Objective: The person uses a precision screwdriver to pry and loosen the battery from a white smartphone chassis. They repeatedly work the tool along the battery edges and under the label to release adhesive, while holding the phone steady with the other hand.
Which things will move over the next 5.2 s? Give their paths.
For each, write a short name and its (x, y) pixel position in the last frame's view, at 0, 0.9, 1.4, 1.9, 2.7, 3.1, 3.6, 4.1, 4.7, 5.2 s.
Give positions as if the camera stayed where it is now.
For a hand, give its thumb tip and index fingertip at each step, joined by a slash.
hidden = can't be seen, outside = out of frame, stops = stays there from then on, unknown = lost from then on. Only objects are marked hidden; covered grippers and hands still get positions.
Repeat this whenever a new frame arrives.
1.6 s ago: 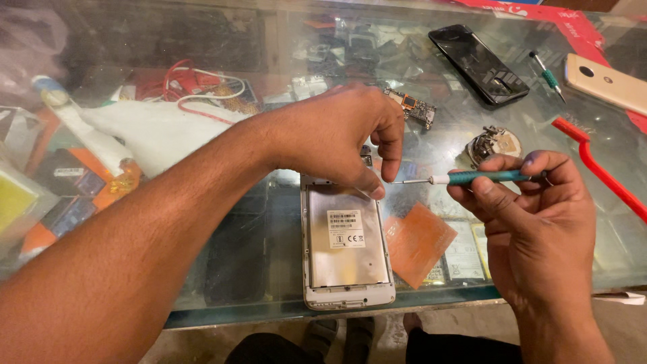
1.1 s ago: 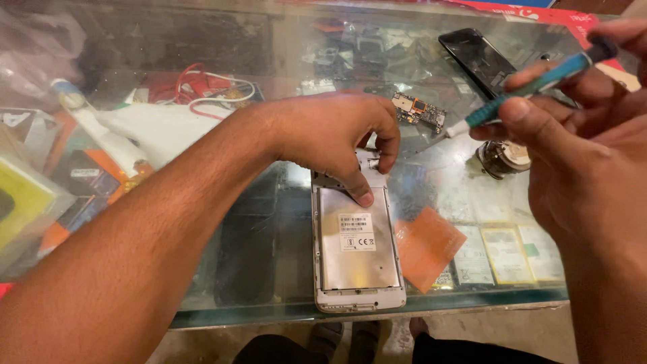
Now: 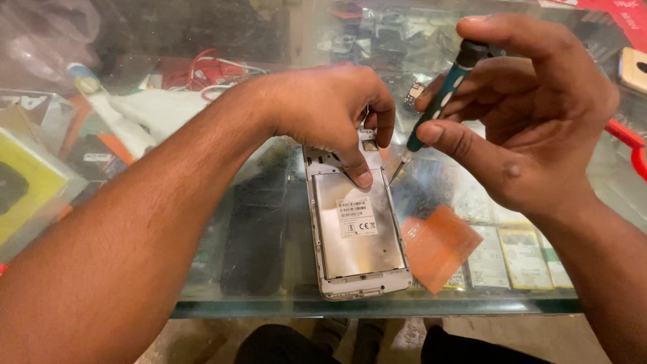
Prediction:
teal precision screwdriver with white collar: (435, 109) (433, 110) (431, 113) (422, 121) (424, 120) (425, 126) (416, 129) (422, 128) (423, 128) (427, 128)
left hand: (359, 189)/(375, 144) (363, 191)/(375, 145) (358, 190)/(374, 145) (359, 191)/(375, 149) (360, 192)/(382, 148) (357, 191)/(372, 149) (360, 192)/(372, 153) (356, 191)/(369, 156) (360, 191)/(371, 152) (359, 189)/(371, 149)
right hand: (425, 131)/(473, 37) (422, 135)/(468, 42) (419, 140)/(469, 35) (417, 150)/(451, 43) (409, 159)/(461, 48) (408, 165)/(463, 56) (409, 174)/(457, 66) (413, 172)/(458, 72) (415, 167)/(465, 69) (413, 170)/(467, 80)

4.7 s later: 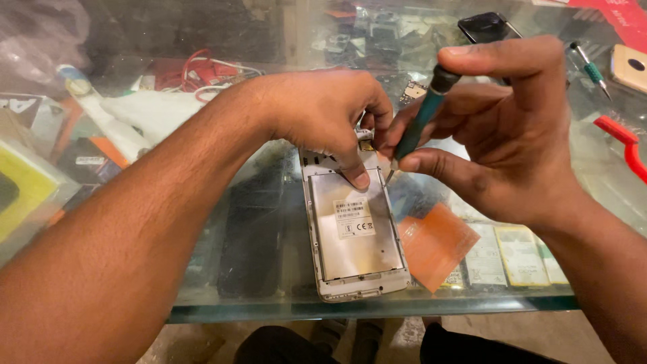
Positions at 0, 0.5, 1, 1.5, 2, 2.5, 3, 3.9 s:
white smartphone chassis: (353, 216) (352, 216) (351, 215) (351, 214) (351, 215) (352, 213) (359, 223) (374, 219)
teal precision screwdriver with white collar: (419, 126) (422, 127) (423, 121) (424, 123) (423, 121) (579, 45) (617, 201) (618, 171)
left hand: (356, 190)/(367, 151) (355, 189)/(367, 148) (356, 190)/(371, 151) (354, 189)/(372, 149) (354, 191)/(370, 151) (356, 190)/(370, 148) (368, 197)/(379, 154) (369, 187)/(393, 157)
right hand: (411, 166)/(459, 67) (408, 169)/(461, 78) (404, 162)/(458, 57) (405, 173)/(466, 63) (396, 166)/(471, 67) (548, 77)/(579, 60) outside/(640, 212) (646, 191)/(631, 179)

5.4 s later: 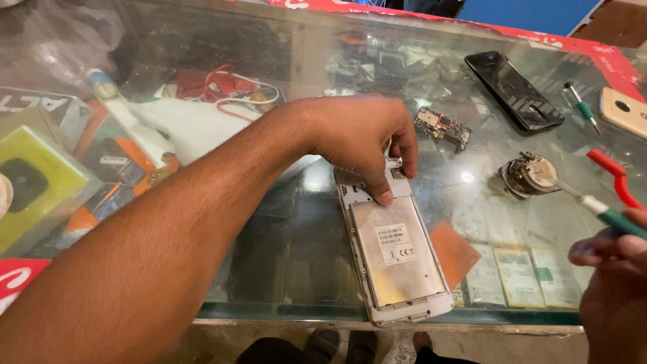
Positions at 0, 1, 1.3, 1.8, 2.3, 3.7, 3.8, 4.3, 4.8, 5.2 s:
white smartphone chassis: (389, 238) (397, 247) (396, 244) (409, 223) (388, 216) (363, 218) stops
teal precision screwdriver with white collar: (615, 219) (503, 233) (502, 240) (530, 236) (545, 233) (539, 268) (537, 271) (528, 280) stops
left hand: (377, 202)/(402, 175) (359, 224)/(413, 181) (360, 223)/(409, 179) (368, 211)/(366, 166) (392, 224)/(399, 178) (409, 225)/(424, 219) (413, 241)/(435, 224) (411, 243)/(421, 222) (408, 240)/(414, 224) (408, 239)/(416, 224)
right hand: (623, 259)/(615, 244) (502, 237)/(488, 222) (503, 245)/(490, 229) (533, 250)/(525, 239) (561, 255)/(550, 248) (548, 287)/(541, 274) (544, 285)/(533, 270) (520, 279)/(512, 265) (518, 284)/(510, 265) (513, 283)/(507, 267)

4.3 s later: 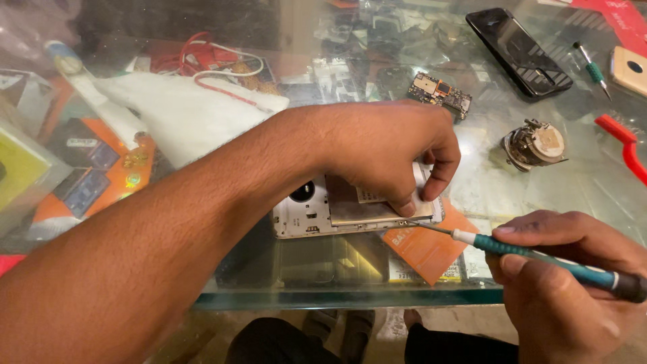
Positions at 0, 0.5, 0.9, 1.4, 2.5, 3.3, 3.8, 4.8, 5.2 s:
teal precision screwdriver with white collar: (526, 256) (522, 255) (522, 256) (519, 259) (574, 223) (564, 222) (562, 222) (561, 222) (571, 215)
left hand: (406, 222)/(417, 200) (404, 219)/(409, 202) (403, 218)/(412, 202) (394, 209)/(402, 207) (389, 199)/(387, 199) (392, 199)/(387, 194) (392, 223)/(391, 203) (390, 220)/(391, 205) (384, 208)/(388, 203)
right hand: (518, 255)/(510, 241) (515, 260)/(507, 242) (511, 259)/(504, 243) (507, 263)/(499, 246) (568, 253)/(592, 243) (560, 249)/(582, 240) (556, 250)/(581, 242) (554, 252)/(581, 245) (567, 247)/(590, 236)

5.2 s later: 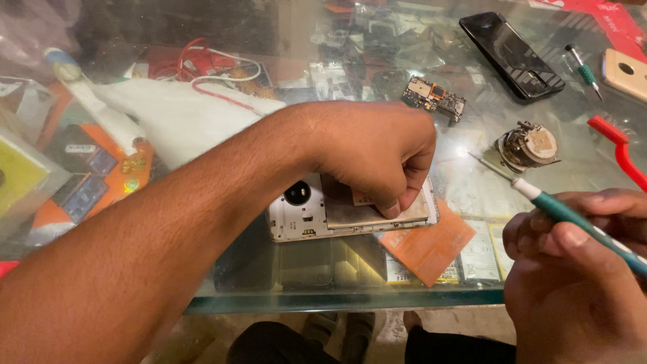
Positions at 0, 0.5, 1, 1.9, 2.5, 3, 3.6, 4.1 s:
white smartphone chassis: (353, 201) (350, 184) (352, 177) (347, 180) stops
teal precision screwdriver with white collar: (566, 214) (538, 170) (487, 139) (488, 144) (483, 144) (462, 124) (466, 130) (462, 146)
left hand: (381, 210)/(385, 205) (386, 193)/(420, 155) (385, 187)/(414, 140) (390, 189)/(410, 142) (384, 186)/(410, 141) (391, 191)/(413, 140) (384, 186)/(403, 145) (385, 191)/(412, 139)
right hand: (564, 246)/(585, 234) (534, 188)/(602, 151) (471, 162)/(565, 100) (462, 164)/(564, 111) (452, 155)/(556, 104) (423, 158)/(518, 62) (419, 160)/(529, 66) (423, 180)/(518, 86)

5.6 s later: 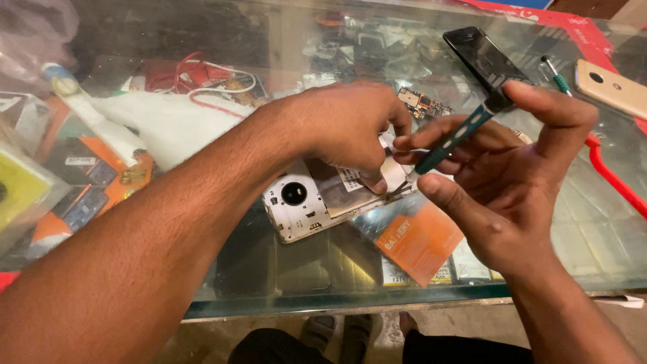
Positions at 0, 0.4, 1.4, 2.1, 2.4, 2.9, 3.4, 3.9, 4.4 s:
teal precision screwdriver with white collar: (452, 142) (457, 147) (449, 146) (450, 140) (452, 149) (451, 151) (453, 145) (449, 143) (570, 184)
left hand: (376, 194)/(400, 144) (376, 192)/(400, 145) (381, 194)/(399, 147) (380, 193)/(400, 147) (381, 194)/(399, 146) (375, 191)/(396, 146) (379, 193)/(401, 141) (378, 193)/(401, 151) (381, 187)/(408, 158)
right hand: (415, 181)/(504, 103) (411, 180)/(500, 109) (413, 182)/(498, 108) (411, 173)/(506, 92) (414, 176)/(501, 118) (416, 179)/(501, 119) (414, 175)/(502, 107) (410, 170)/(505, 101) (553, 181)/(564, 173)

